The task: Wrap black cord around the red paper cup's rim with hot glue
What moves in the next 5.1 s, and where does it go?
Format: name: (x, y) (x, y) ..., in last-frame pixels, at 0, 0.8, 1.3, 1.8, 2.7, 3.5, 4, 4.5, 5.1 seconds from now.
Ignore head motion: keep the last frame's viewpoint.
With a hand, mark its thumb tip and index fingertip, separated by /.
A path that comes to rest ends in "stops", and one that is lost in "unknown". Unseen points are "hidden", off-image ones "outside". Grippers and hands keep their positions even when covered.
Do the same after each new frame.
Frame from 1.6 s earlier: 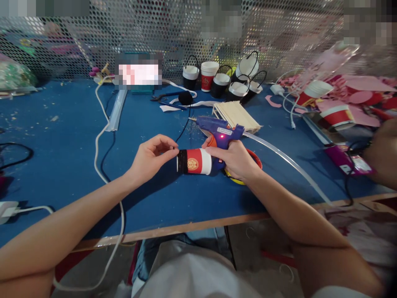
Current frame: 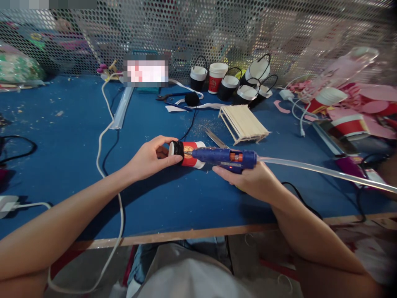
blue hot glue gun: (226, 158) (229, 157) (229, 157) (229, 155) (228, 158) (228, 161) (229, 155) (228, 150) (253, 117)
left hand: (183, 158)/(179, 143) (181, 161)/(181, 143) (179, 166)/(183, 141) (178, 169)/(186, 143) (180, 167)/(181, 142) (180, 162)/(179, 142) (180, 169)/(184, 142) (180, 169)/(185, 143) (179, 166)/(181, 138)
right hand: (215, 168)/(216, 167) (219, 171)/(218, 166) (219, 168)/(216, 167) (220, 162)/(218, 166) (224, 168)/(215, 169) (220, 170)/(216, 170) (220, 165)/(217, 164) (216, 160)/(219, 166) (248, 124)/(250, 132)

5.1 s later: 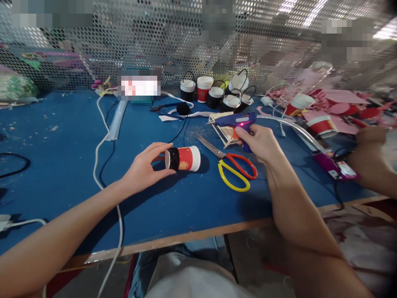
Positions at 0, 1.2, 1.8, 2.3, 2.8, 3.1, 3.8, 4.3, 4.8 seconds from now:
red paper cup: (183, 159) (193, 175) stops
black cord: (181, 130) hidden (188, 136) stops
left hand: (175, 171)/(175, 145) (181, 185)/(189, 161) (181, 184)/(189, 160) (180, 183)/(186, 160) (180, 183)/(186, 159) stops

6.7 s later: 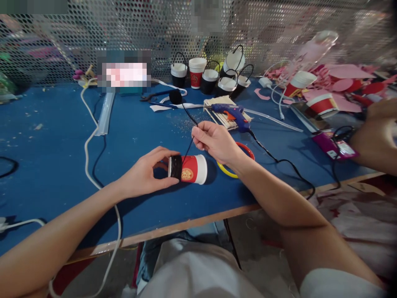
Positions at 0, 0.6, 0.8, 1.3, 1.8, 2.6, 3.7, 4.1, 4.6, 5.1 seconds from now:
red paper cup: (188, 169) (191, 174) (193, 176) (196, 174) (196, 174) (195, 175) (174, 146) (170, 140) (171, 140) (177, 146)
black cord: (193, 138) (191, 139) (190, 140) (188, 137) (186, 136) (183, 133) (189, 124) (183, 119) stops
left hand: (178, 180)/(180, 155) (180, 184)/(183, 161) (182, 186)/(184, 162) (183, 189)/(187, 161) (182, 187)/(186, 161) (183, 186)/(189, 166) (169, 158)/(163, 140) (164, 152)/(157, 136) (165, 153)/(157, 135) (170, 163)/(165, 139)
right hand: (192, 127)/(197, 136) (190, 121)/(195, 130) (189, 120)/(194, 129) (181, 128)/(192, 136) (180, 138)/(188, 143) (179, 144)/(187, 149) (196, 136)/(196, 133) (193, 138)/(205, 155) (193, 159)/(190, 162) (190, 146)/(192, 147)

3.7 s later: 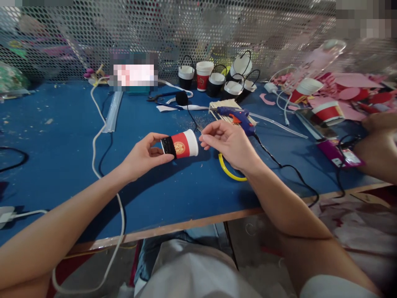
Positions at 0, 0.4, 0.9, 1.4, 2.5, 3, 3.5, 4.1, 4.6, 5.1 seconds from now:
red paper cup: (180, 146) (176, 140) (177, 140) (182, 146) (190, 164) (193, 168) (198, 176) (195, 167) (190, 161) (188, 162)
black cord: (196, 124) (190, 119) (190, 119) (190, 119) (185, 131) (186, 131) (188, 132) (181, 127) stops
left hand: (174, 157)/(168, 140) (170, 151)/(163, 136) (170, 152)/(163, 134) (175, 162)/(171, 138) (180, 177)/(187, 152) (183, 179)/(191, 156) (186, 185)/(187, 161) (183, 178)/(188, 156) (180, 172)/(182, 150) (177, 172)/(181, 150)
right hand: (202, 137)/(202, 133) (199, 138)/(210, 156) (198, 160)/(194, 162) (195, 146)/(198, 147) (198, 137)/(187, 140) (197, 131)/(180, 142) (189, 146)/(184, 143) (219, 119)/(216, 129) (237, 125)/(241, 126) (241, 124)/(242, 124)

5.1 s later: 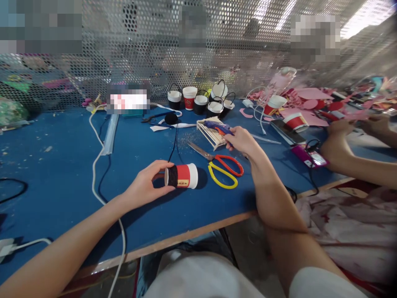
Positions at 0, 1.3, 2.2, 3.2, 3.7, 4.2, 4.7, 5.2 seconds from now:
red paper cup: (182, 176) (171, 165) (171, 164) (174, 168) (173, 167) (171, 164) (172, 164) (174, 167)
blue hot glue gun: (220, 128) (204, 159) (202, 162) (203, 159) (203, 159) (202, 162) (203, 161) (204, 160)
left hand: (173, 187)/(175, 166) (165, 171)/(164, 154) (166, 173)/(166, 155) (166, 178)/(169, 156) (166, 177)/(168, 155) (166, 173)/(165, 155) (166, 173)/(165, 154) (166, 178)/(168, 156)
right hand: (225, 138)/(225, 139) (198, 168)/(200, 170) (196, 170)/(203, 169) (198, 168)/(197, 167) (199, 170)/(198, 167) (198, 171)/(201, 171) (197, 169)/(203, 170) (198, 169)/(199, 162)

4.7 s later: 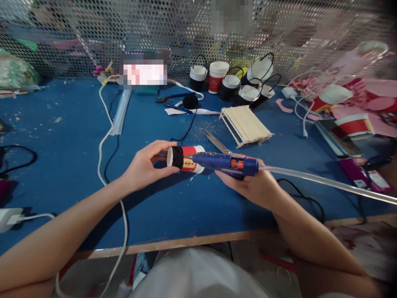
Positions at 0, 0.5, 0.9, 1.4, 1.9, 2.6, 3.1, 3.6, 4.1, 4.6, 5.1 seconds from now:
red paper cup: (186, 159) (188, 164) (190, 166) (187, 158) (189, 160) (191, 163) (198, 176) (202, 189) (198, 181) (201, 189) (203, 188)
blue hot glue gun: (228, 164) (228, 161) (227, 159) (237, 146) (247, 116) (243, 122) (253, 129) stops
black cord: (189, 129) (189, 129) (189, 129) (189, 129) (189, 129) (189, 129) (189, 129) (199, 142) (213, 147) (208, 146) (202, 145)
left hand: (178, 169)/(179, 145) (178, 175)/(183, 149) (178, 176)/(186, 155) (178, 168)/(177, 145) (180, 171)/(179, 147) (182, 175)/(182, 149) (183, 188)/(191, 160) (186, 201)/(197, 169) (187, 188)/(188, 164) (188, 198)/(192, 172) (189, 200)/(195, 172)
right hand: (218, 172)/(225, 173) (218, 170)/(219, 161) (224, 172)/(215, 169) (226, 157)/(229, 155) (247, 121)/(252, 126) (243, 128)/(252, 122) (198, 142)/(191, 159) (192, 158)/(194, 162) (209, 144)/(211, 148) (202, 146)/(208, 152) (194, 156)/(203, 159)

